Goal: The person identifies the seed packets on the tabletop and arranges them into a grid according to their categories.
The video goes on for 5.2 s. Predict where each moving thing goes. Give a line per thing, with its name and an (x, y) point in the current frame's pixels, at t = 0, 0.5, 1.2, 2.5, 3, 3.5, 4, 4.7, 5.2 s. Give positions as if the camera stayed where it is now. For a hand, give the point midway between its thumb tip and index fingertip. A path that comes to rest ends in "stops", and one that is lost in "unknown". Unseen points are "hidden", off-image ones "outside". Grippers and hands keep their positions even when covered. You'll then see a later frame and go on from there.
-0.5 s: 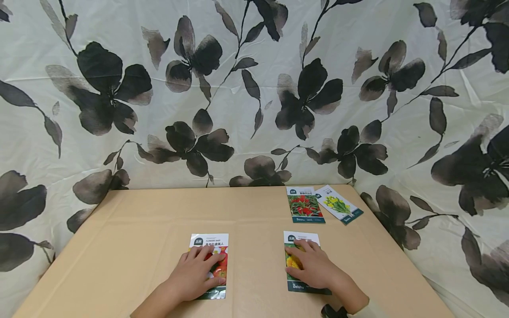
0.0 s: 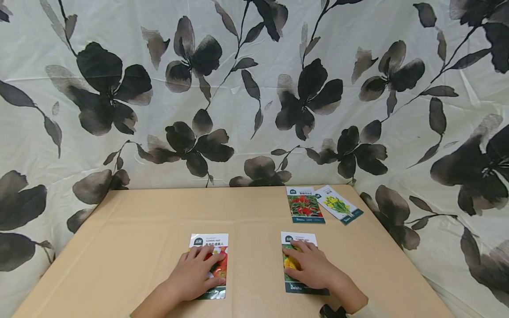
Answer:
yellow sunflower seed packet: (304, 262) (302, 262) (302, 262) (290, 263) (286, 263) (280, 263) (279, 264) (273, 263) (270, 263)
right hand: (281, 262) (280, 263) (279, 264) (268, 266) (264, 266) (257, 266) (256, 267) (250, 267) (247, 266)

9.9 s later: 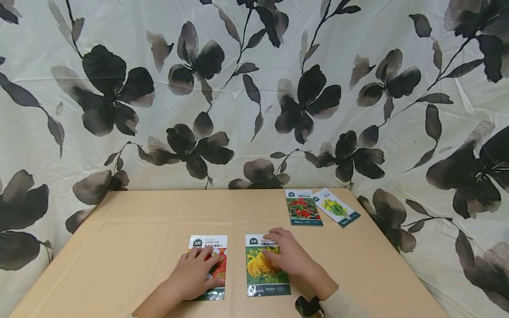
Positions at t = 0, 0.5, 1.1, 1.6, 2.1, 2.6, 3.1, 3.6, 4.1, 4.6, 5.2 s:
right hand: (260, 246) (275, 227) (288, 210) (292, 207) (292, 206) (291, 207) (291, 208) (290, 207) stops

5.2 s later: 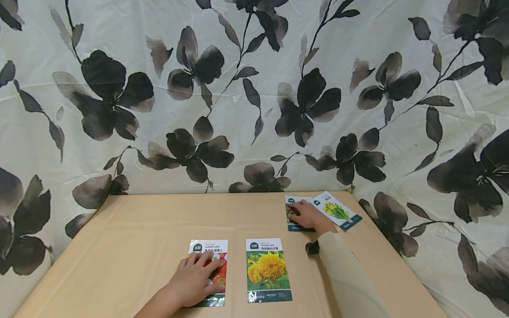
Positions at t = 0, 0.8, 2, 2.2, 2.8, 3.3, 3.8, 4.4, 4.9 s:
seed packet with red flowers and green leaves: (301, 213) (300, 214) (295, 215) (294, 215) (289, 214) (287, 214) (284, 215) (280, 215) (276, 215)
right hand: (288, 212) (287, 214) (280, 215) (279, 215) (275, 214) (272, 213) (268, 214) (265, 214) (261, 214)

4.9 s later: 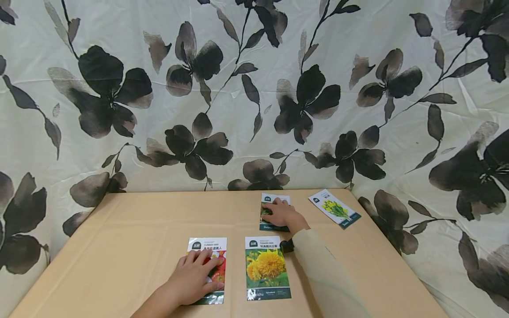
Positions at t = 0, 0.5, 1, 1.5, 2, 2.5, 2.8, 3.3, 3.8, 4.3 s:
seed packet with red flowers and green leaves: (275, 212) (272, 213) (271, 213) (269, 213) (266, 213) (262, 212) (260, 212) (257, 213) (255, 213) (252, 213)
right hand: (260, 211) (256, 212) (255, 213) (253, 212) (250, 213) (246, 213) (244, 213) (241, 213) (239, 213) (236, 213)

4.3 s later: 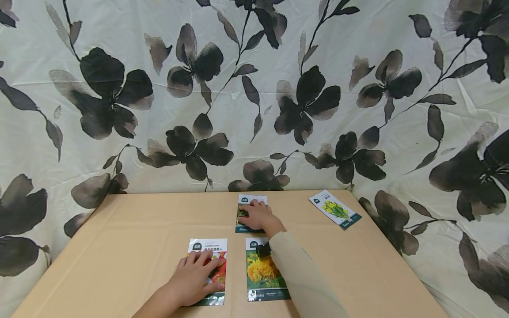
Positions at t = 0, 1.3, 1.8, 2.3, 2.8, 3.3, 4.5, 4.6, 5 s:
seed packet with red flowers and green leaves: (252, 214) (242, 214) (240, 213) (238, 213) (236, 213) (234, 212) (225, 211) stops
right hand: (236, 214) (227, 214) (223, 214) (222, 214) (220, 214) (218, 213) (208, 212) (207, 212) (204, 212)

